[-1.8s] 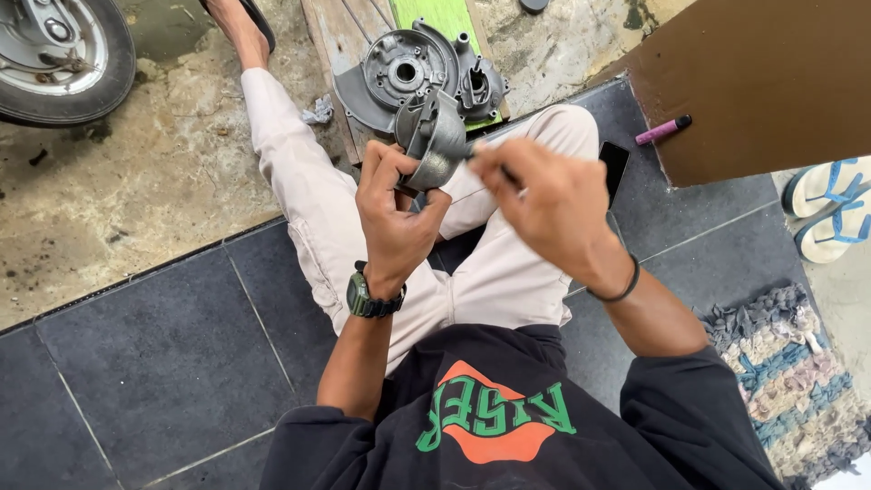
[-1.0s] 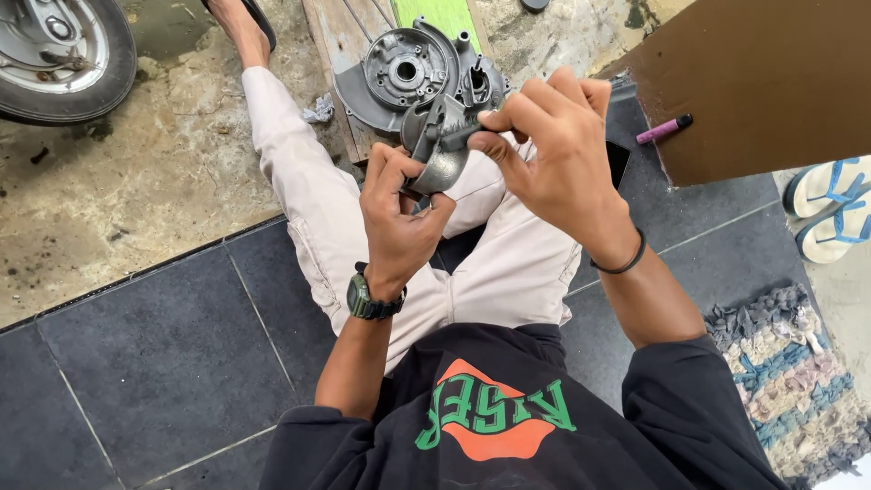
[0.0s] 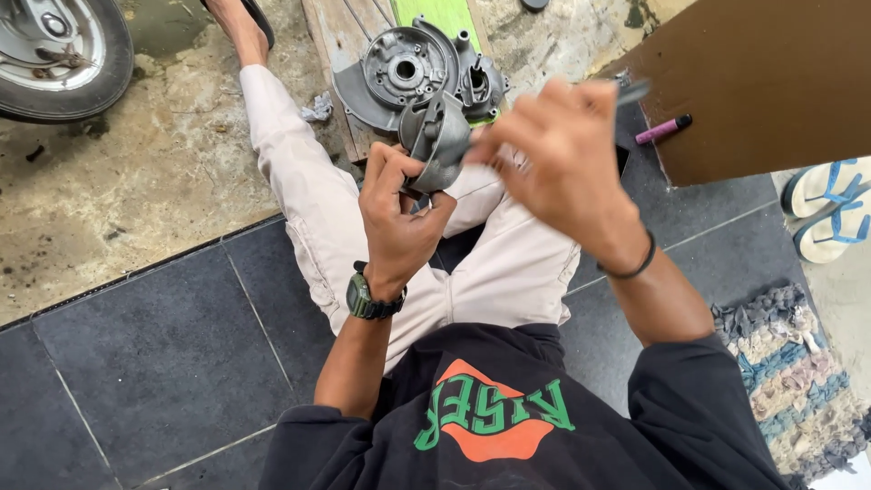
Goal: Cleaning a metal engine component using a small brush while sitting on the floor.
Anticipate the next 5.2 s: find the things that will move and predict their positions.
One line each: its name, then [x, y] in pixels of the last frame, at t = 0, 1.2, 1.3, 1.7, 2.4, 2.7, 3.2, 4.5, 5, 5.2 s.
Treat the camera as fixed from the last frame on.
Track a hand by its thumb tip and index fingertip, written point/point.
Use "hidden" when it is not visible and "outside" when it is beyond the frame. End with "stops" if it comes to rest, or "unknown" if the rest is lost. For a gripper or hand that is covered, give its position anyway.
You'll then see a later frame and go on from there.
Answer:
gray domed metal engine cover: [434, 140] [438, 143] [438, 142] [439, 140] [437, 148] [436, 145] [434, 144] [437, 144] [447, 152] [450, 156]
small dark gray brush: [544, 122] [533, 152] [550, 127] [540, 159] [532, 162] [523, 166] [534, 157] [551, 123] [552, 129] [546, 160]
left hand: [440, 193]/[430, 180] [443, 196]/[426, 182] [440, 195]/[426, 176] [437, 197]/[423, 172] [438, 189]/[420, 192] [437, 186]/[419, 189] [436, 182]/[424, 185] [447, 192]/[436, 172] [477, 200]/[442, 181] [474, 198]/[441, 181]
right hand: [472, 138]/[482, 146] [466, 174]/[485, 167] [474, 146]/[495, 138] [462, 179]/[488, 175] [458, 179]/[482, 180] [455, 182]/[478, 183] [459, 175]/[481, 169] [466, 140]/[496, 133] [464, 143]/[490, 134] [456, 176]/[487, 174]

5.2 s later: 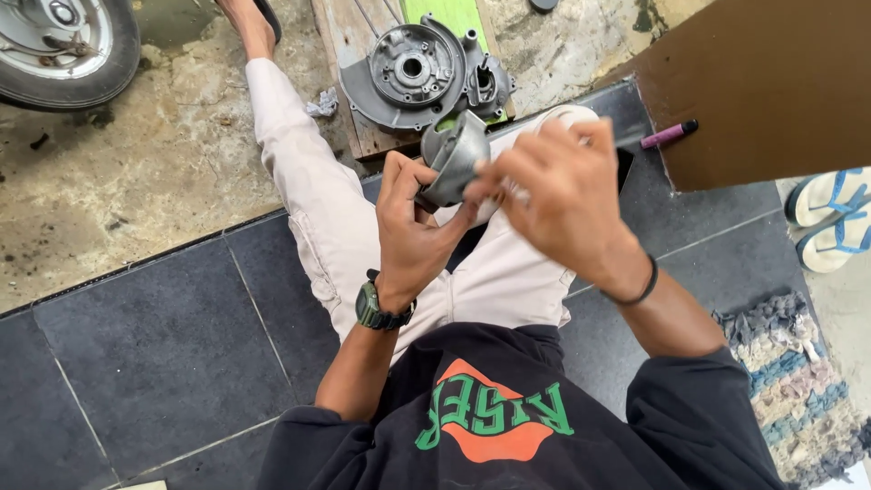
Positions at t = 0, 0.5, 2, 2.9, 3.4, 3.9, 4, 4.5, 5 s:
small dark gray brush: [551, 163] [545, 172] [547, 176] [569, 146] [563, 151] [563, 148] [576, 125] [576, 111] [584, 114]
left hand: [478, 200]/[445, 183] [473, 201]/[437, 186] [467, 210]/[433, 200] [472, 203]/[445, 200] [474, 203]/[443, 200] [480, 205]/[441, 203] [483, 208]/[445, 204] stops
right hand: [460, 178]/[492, 177] [466, 187]/[499, 188] [475, 195]/[494, 191] [481, 160]/[513, 155] [479, 167]/[500, 162] [490, 146]/[515, 176] [511, 113]/[534, 148] [510, 104]/[536, 140] [512, 106]/[536, 139]

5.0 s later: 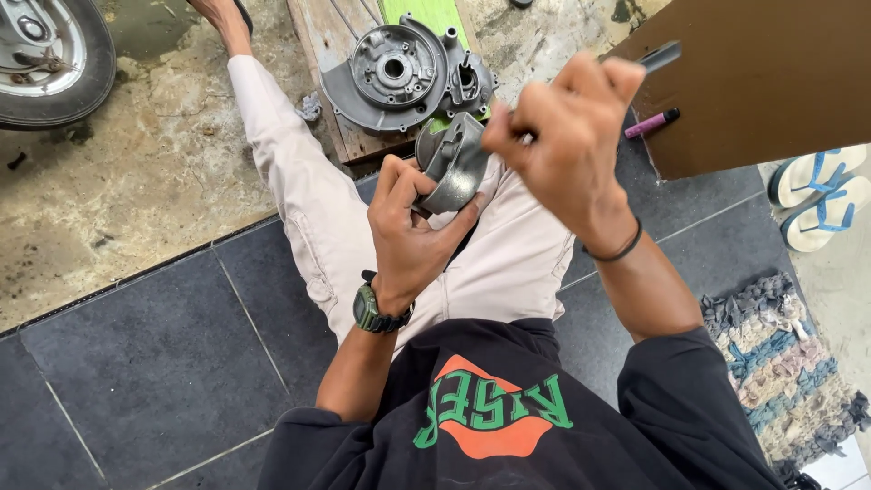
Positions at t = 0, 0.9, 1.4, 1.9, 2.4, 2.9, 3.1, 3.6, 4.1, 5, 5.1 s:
gray domed metal engine cover: [452, 162] [456, 167] [450, 169] [444, 166] [441, 167] [440, 164] [436, 163] [434, 166] [431, 162] [421, 157] [418, 157]
small dark gray brush: [570, 108] [578, 105] [560, 110] [551, 134] [541, 145] [522, 180] [533, 168] [531, 161] [527, 159] [510, 165] [537, 136]
left hand: [481, 200]/[440, 202] [481, 208]/[443, 209] [475, 207]/[439, 209] [471, 207]/[437, 207] [469, 209]/[432, 203] [407, 180]/[412, 208] [401, 177]/[407, 208] [403, 176]/[410, 206] [391, 166]/[405, 196] [374, 167]/[399, 174] [369, 162]/[395, 169]
right hand: [497, 101]/[524, 134] [508, 88]/[536, 128] [501, 94]/[523, 134] [477, 131]/[510, 157] [470, 144]/[506, 177] [467, 159]/[502, 196] [467, 157]/[498, 195] [469, 139]/[502, 179] [466, 134]/[498, 176] [449, 153]/[482, 192] [476, 113]/[506, 159]

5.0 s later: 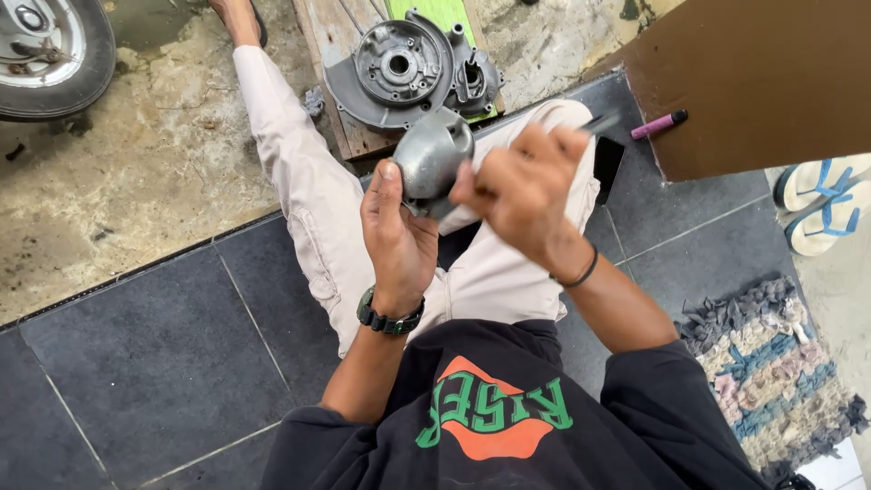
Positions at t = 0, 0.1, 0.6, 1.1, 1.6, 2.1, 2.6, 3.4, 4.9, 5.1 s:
gray domed metal engine cover: [433, 157] [430, 156] [434, 159] [442, 159] [445, 156] [455, 166] [452, 169] [449, 161] stops
small dark gray brush: [524, 167] [553, 139] [558, 129] [550, 138] [547, 144] [566, 151] [563, 155] [566, 133] [522, 176] [553, 145]
left hand: [384, 165]/[410, 172] [380, 160]/[406, 168] [386, 167]/[416, 149] [397, 156]/[426, 152] [401, 156]/[429, 154] [409, 165]/[441, 157] [408, 164]/[438, 153] [405, 164]/[441, 144] [411, 176]/[419, 190] [413, 178]/[423, 196]
right hand: [462, 153]/[494, 194] [492, 114]/[520, 161] [496, 110]/[514, 148] [482, 118]/[510, 155] [485, 127]/[517, 163] [502, 132]/[533, 170] [492, 139]/[526, 176] [502, 117]/[522, 145] [472, 151]/[494, 186] [483, 136]/[503, 170]

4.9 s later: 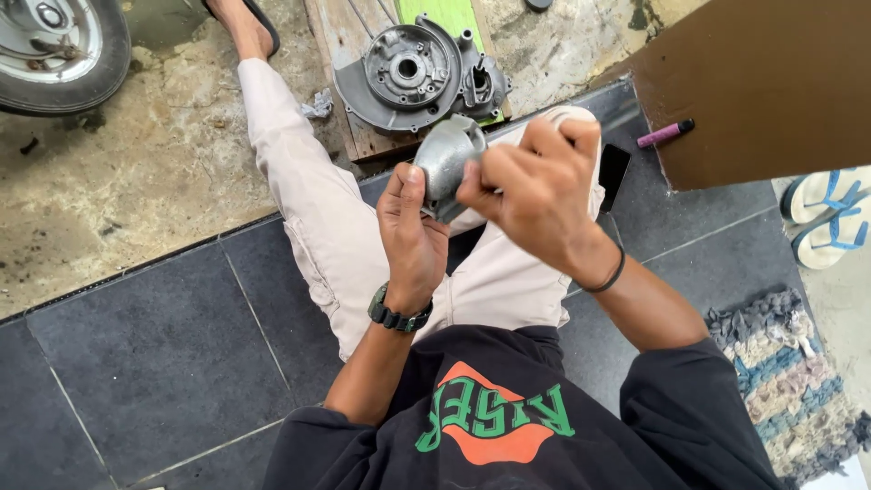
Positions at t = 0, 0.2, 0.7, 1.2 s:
small dark gray brush: [524, 177] [555, 146] [567, 122] [572, 114]
left hand: [414, 176]/[422, 190] [417, 178]/[426, 196] [423, 179]/[424, 205] [464, 212]/[436, 196]
right hand: [474, 152]/[496, 187] [486, 137]/[505, 171] [506, 106]/[526, 145] [508, 104]/[534, 138]

